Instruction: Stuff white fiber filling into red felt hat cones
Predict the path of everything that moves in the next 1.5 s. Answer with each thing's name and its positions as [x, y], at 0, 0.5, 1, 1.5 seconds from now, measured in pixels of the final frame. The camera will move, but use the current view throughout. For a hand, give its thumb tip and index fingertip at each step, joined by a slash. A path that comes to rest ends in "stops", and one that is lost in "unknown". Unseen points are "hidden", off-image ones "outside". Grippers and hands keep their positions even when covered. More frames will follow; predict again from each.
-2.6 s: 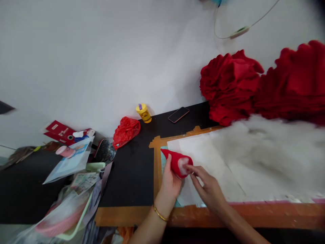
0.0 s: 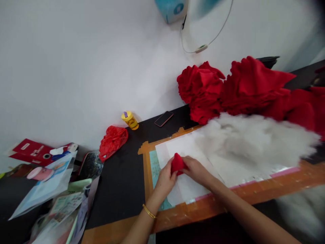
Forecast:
red felt hat cone: [177, 163] [172, 161] [177, 168] [176, 171]
left hand: [178, 172]/[175, 157] [173, 158]/[172, 153] [177, 164]/[177, 158] [179, 174]/[176, 163]
right hand: [182, 168]/[177, 164] [176, 167]/[174, 155] [190, 171]/[186, 169] [194, 173]/[188, 162]

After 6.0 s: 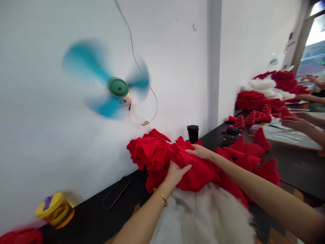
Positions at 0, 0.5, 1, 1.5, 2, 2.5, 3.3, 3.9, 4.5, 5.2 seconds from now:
stack of red felt hat cones: [192, 166] [166, 223] outside outside outside outside outside stops
left hand: [192, 164]/[181, 151] outside/[142, 206] outside/[45, 240] outside/[39, 235] outside/[56, 243] outside outside outside outside outside
right hand: [183, 150]/[181, 148] [144, 196]/[145, 182] [63, 233]/[63, 236] [100, 230]/[99, 228] [84, 243]/[84, 234] outside outside outside/[173, 232] outside outside

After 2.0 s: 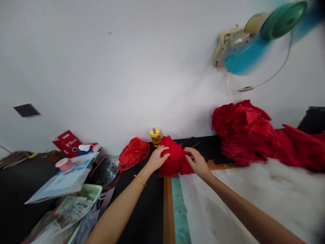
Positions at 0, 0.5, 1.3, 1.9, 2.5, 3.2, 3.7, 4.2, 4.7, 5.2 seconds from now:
red felt hat cone: hidden hidden [230, 195] [230, 195] [230, 195] [230, 195] [230, 195] [230, 195] [224, 202] [247, 206]
tuft of white fiber filling: hidden hidden hidden hidden hidden [260, 204] [218, 191] [231, 207] [259, 219] [243, 219]
left hand: [168, 154]/[169, 148] [159, 146]/[164, 143] [248, 213]/[249, 198] [230, 205]/[233, 207] [221, 230]/[221, 211] [263, 209]/[264, 203] [225, 194]/[223, 196] [244, 226]/[238, 203] [215, 226]/[214, 212] [235, 208]/[236, 207]
right hand: [187, 156]/[183, 152] [207, 175]/[200, 173] [271, 203]/[262, 204] [277, 207]/[261, 190] [259, 231]/[255, 231] [270, 207]/[264, 201] [270, 207]/[256, 189] [242, 219]/[228, 210] [260, 217]/[255, 218] [247, 224]/[246, 224]

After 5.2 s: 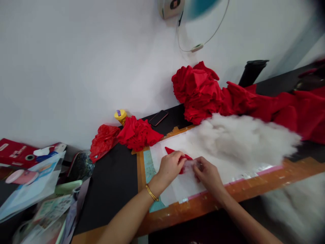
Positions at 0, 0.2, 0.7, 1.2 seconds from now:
left hand: [185, 159]/[186, 158] [189, 159]/[191, 158] [202, 169]/[201, 172] [202, 165]/[210, 162]
right hand: [192, 167]/[192, 167] [195, 162]/[192, 157] [193, 166]/[193, 168] [185, 158]/[182, 158]

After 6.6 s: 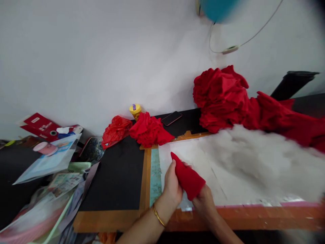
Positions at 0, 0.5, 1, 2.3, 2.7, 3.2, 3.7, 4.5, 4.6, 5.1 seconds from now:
red felt hat cone: [188, 178] [191, 179] [190, 180] [179, 170] stops
tuft of white fiber filling: hidden hidden hidden hidden [187, 157] [190, 156] stops
left hand: [175, 159]/[181, 162] [181, 165]/[186, 165] [176, 164]/[177, 164] [185, 164]/[197, 155] [179, 157]/[182, 158] [182, 157]/[186, 157] [187, 163]/[192, 153] [194, 164]/[195, 154] [192, 161]/[193, 159] [191, 159]/[191, 156]
right hand: [190, 186]/[184, 175] [178, 176]/[171, 160] [184, 185]/[179, 168] [221, 153]/[216, 144] [219, 149]/[214, 147] [203, 157]/[195, 146] [206, 157]/[204, 153] [203, 166]/[198, 161] [203, 165]/[197, 160] [200, 164]/[197, 159]

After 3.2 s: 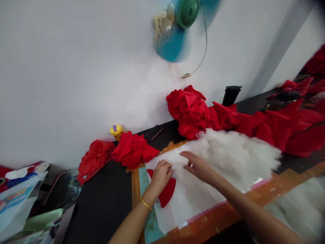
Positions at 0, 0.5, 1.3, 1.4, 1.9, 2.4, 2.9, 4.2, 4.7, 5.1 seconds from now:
tuft of white fiber filling: [176, 167] [178, 169] [180, 167] [179, 167] [178, 167] [183, 169] [178, 170] [173, 168] [178, 167] [174, 168]
left hand: [170, 170]/[173, 169] [175, 175]/[177, 164] [181, 174]/[180, 164] [178, 172]/[179, 170] [177, 170]/[177, 167] [177, 175]/[180, 170] [180, 171]/[178, 167] [168, 168]/[171, 169] [178, 172]/[179, 164] [168, 169]/[169, 172]
right hand: [187, 165]/[179, 156] [190, 164]/[187, 162] [189, 174]/[184, 171] [189, 173]/[183, 169] [186, 173]/[182, 169] [189, 171]/[186, 169] [185, 173]/[181, 170] [181, 169]/[178, 168] [184, 167]/[183, 168] [190, 164]/[190, 166]

